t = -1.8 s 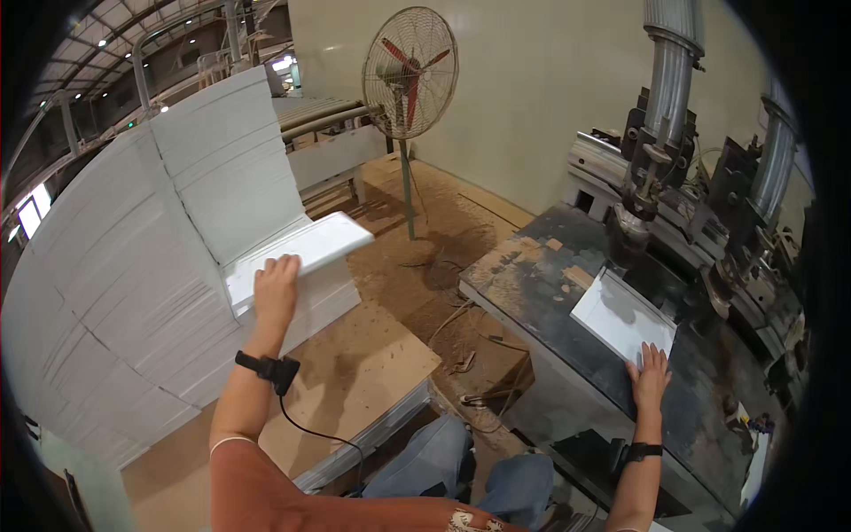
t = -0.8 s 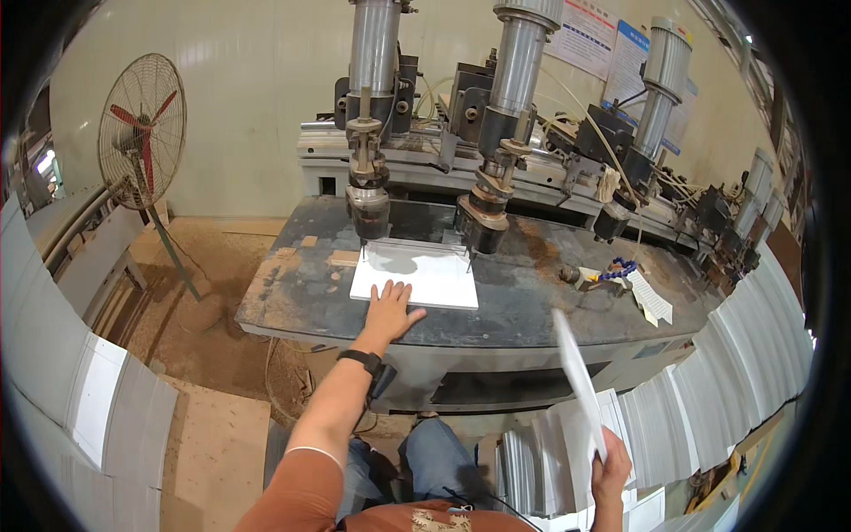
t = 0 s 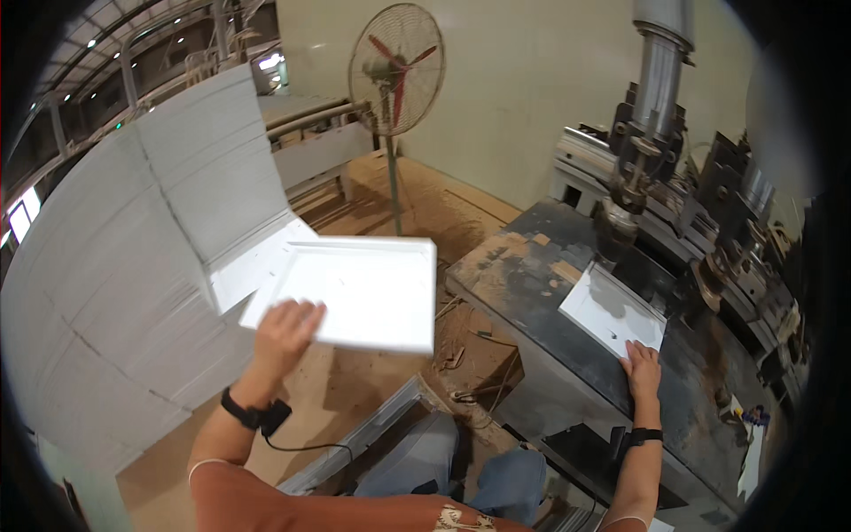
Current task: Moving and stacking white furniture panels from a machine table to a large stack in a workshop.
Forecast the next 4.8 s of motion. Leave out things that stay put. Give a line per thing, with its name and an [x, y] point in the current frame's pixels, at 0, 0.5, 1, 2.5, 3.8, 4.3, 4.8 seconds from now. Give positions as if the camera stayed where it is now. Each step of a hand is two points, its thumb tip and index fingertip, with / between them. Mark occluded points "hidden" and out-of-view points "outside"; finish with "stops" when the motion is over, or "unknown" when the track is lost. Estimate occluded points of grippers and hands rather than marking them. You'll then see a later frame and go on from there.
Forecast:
white furniture panel: [348, 293] [262, 259] [267, 253] [267, 253] hidden hidden hidden
white furniture panel: [613, 313] [614, 317] [617, 319] [582, 310] [262, 255] stops
white furniture panel: outside outside outside [661, 364] [615, 320] stops
left hand: [307, 327]/[321, 306] [254, 279]/[250, 253] [245, 278]/[237, 260] [605, 378]/[611, 347] [275, 301]/[258, 286] [406, 321]/[395, 314] [402, 459]/[399, 456]
right hand: [620, 362]/[627, 342] [615, 362]/[627, 348] [619, 376]/[639, 356] [680, 428]/[680, 404] [544, 432]/[552, 415] [525, 456]/[531, 439] [546, 500]/[553, 492]

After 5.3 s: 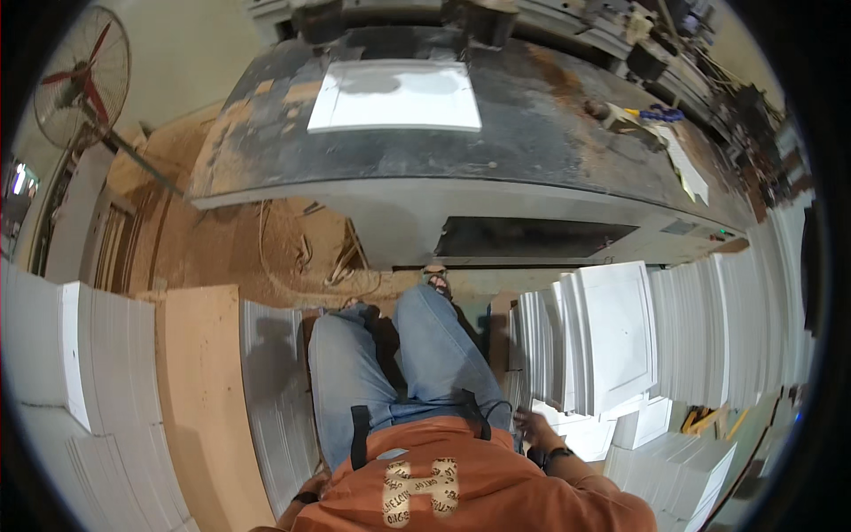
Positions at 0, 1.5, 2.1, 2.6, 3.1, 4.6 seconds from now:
white furniture panel: [395, 97] [395, 97] [395, 97] [367, 165] [207, 340] [47, 386]
white furniture panel: [616, 332] [616, 332] [600, 317] [481, 119] [392, 95] [390, 95]
left hand: [328, 474]/[331, 476] [316, 363]/[313, 352] [413, 196]/[406, 171] [386, 216]/[377, 196] [223, 391]/[220, 381] [308, 185]/[299, 160]
right hand: [519, 411]/[514, 410] [569, 322]/[571, 301] [591, 359]/[590, 325] [518, 162]/[493, 141] [425, 138]/[431, 114] unknown

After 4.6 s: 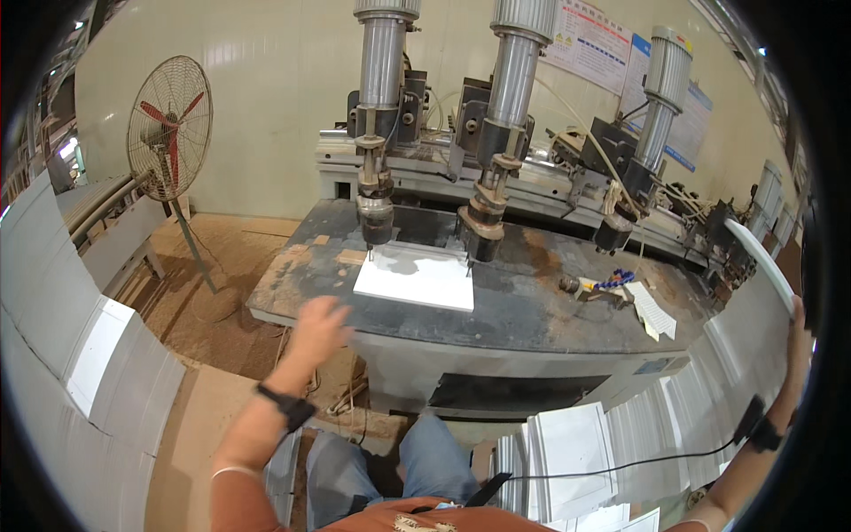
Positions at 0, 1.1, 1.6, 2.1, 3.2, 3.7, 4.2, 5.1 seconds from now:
white furniture panel: [415, 278] [143, 335] [97, 347] [95, 350] [95, 350] hidden hidden hidden
white furniture panel: [761, 266] [410, 272] [414, 280] [414, 278] [122, 335] [95, 346] stops
white furniture panel: hidden hidden hidden hidden [413, 275] [415, 279] [415, 279] [135, 334]
white furniture panel: hidden hidden hidden hidden hidden hidden [736, 265] [410, 273]
left hand: [347, 330]/[345, 311] [150, 371]/[150, 352] [114, 364]/[94, 351] [411, 322]/[403, 293] [131, 361]/[129, 341] [114, 352]/[93, 336] [428, 313]/[417, 288] [139, 371]/[137, 349]
right hand: [797, 318]/[796, 300] [449, 301]/[454, 283] unknown

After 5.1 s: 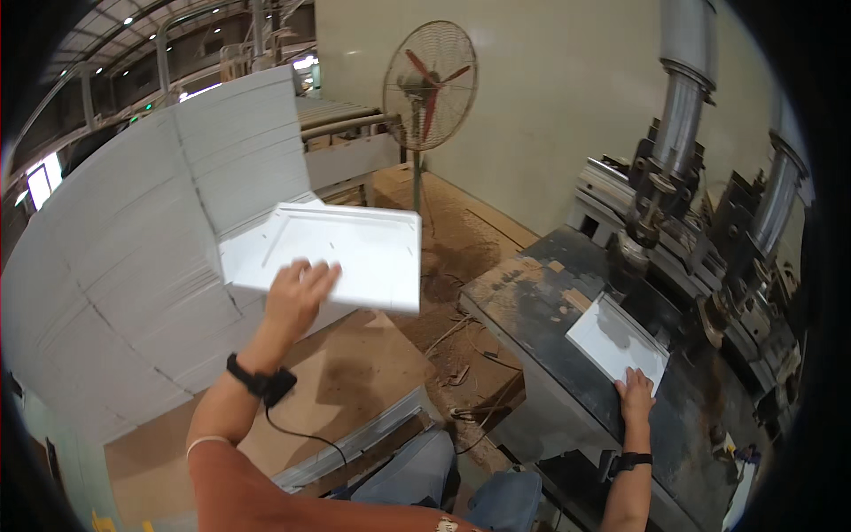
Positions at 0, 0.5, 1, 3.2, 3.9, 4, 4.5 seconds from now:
white furniture panel: [339, 255] [279, 232] [263, 230] [263, 230] [263, 230] [263, 230] hidden
white furniture panel: [617, 343] [618, 351] [621, 351] [619, 358] [353, 270] [334, 256] [276, 225]
white furniture panel: hidden hidden hidden [763, 434] [617, 344] [617, 343] [618, 352]
left hand: [321, 288]/[334, 270] [292, 251]/[279, 230] [601, 381]/[608, 356] [603, 409]/[607, 373] [319, 299]/[335, 278] [306, 287]/[320, 264] [280, 246]/[271, 218]

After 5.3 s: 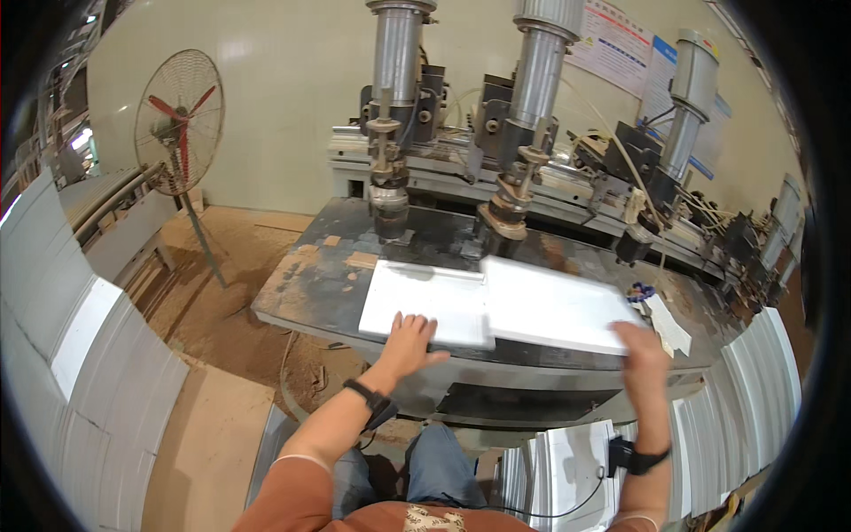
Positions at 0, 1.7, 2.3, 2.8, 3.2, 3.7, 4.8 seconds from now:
white furniture panel: [425, 305] [81, 331] [81, 331] [81, 331] hidden hidden hidden
white furniture panel: [558, 306] [428, 282] [350, 400] [111, 308] [81, 325] [71, 338] [71, 338]
white furniture panel: hidden [766, 334] [451, 299] [425, 279] [428, 284] [428, 284] [138, 324]
white furniture panel: hidden hidden hidden hidden hidden [766, 336] [426, 279]
left hand: [437, 352]/[432, 325] [417, 324]/[414, 295] [314, 420]/[331, 408] [114, 346]/[112, 325] [92, 344]/[73, 322] [394, 325]/[392, 297] [126, 373]/[127, 346]
right hand: [632, 348]/[622, 332] [779, 400]/[788, 372] [486, 335]/[485, 317] [458, 313]/[462, 294] unknown

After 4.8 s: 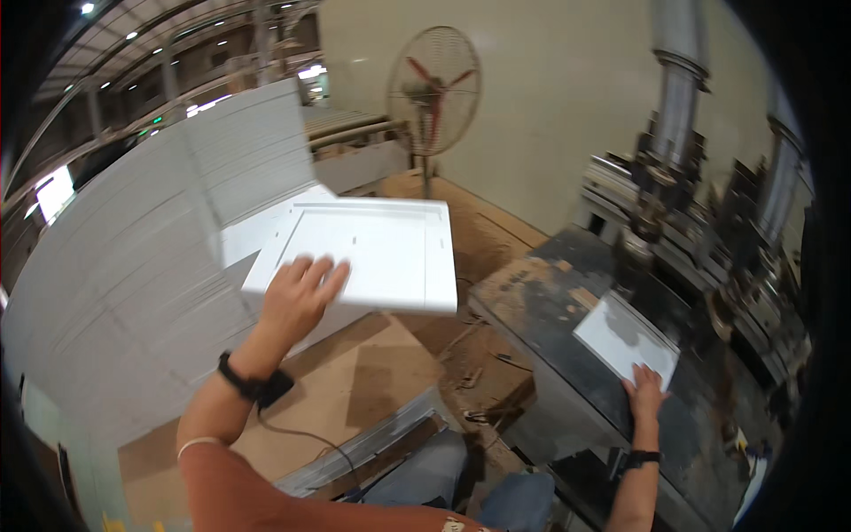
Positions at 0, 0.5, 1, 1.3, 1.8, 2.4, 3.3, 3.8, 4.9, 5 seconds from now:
white furniture panel: [362, 253] [285, 216] [265, 222] [265, 222] [265, 222] [265, 222] hidden hidden hidden hidden
white furniture panel: [626, 342] [627, 350] [627, 350] [620, 370] [542, 372] [341, 223] [287, 214] stops
white furniture panel: hidden hidden hidden [722, 425] [632, 352] [626, 342] [632, 349] [633, 351] [458, 327] [445, 312]
left hand: [325, 287]/[343, 267] [293, 235]/[274, 219] [583, 369]/[596, 344] [601, 414]/[605, 387] [498, 392]/[523, 386] [333, 262]/[349, 245] [567, 368]/[580, 347] [604, 378]/[609, 349] [401, 348]/[418, 339] [391, 336]/[408, 325]

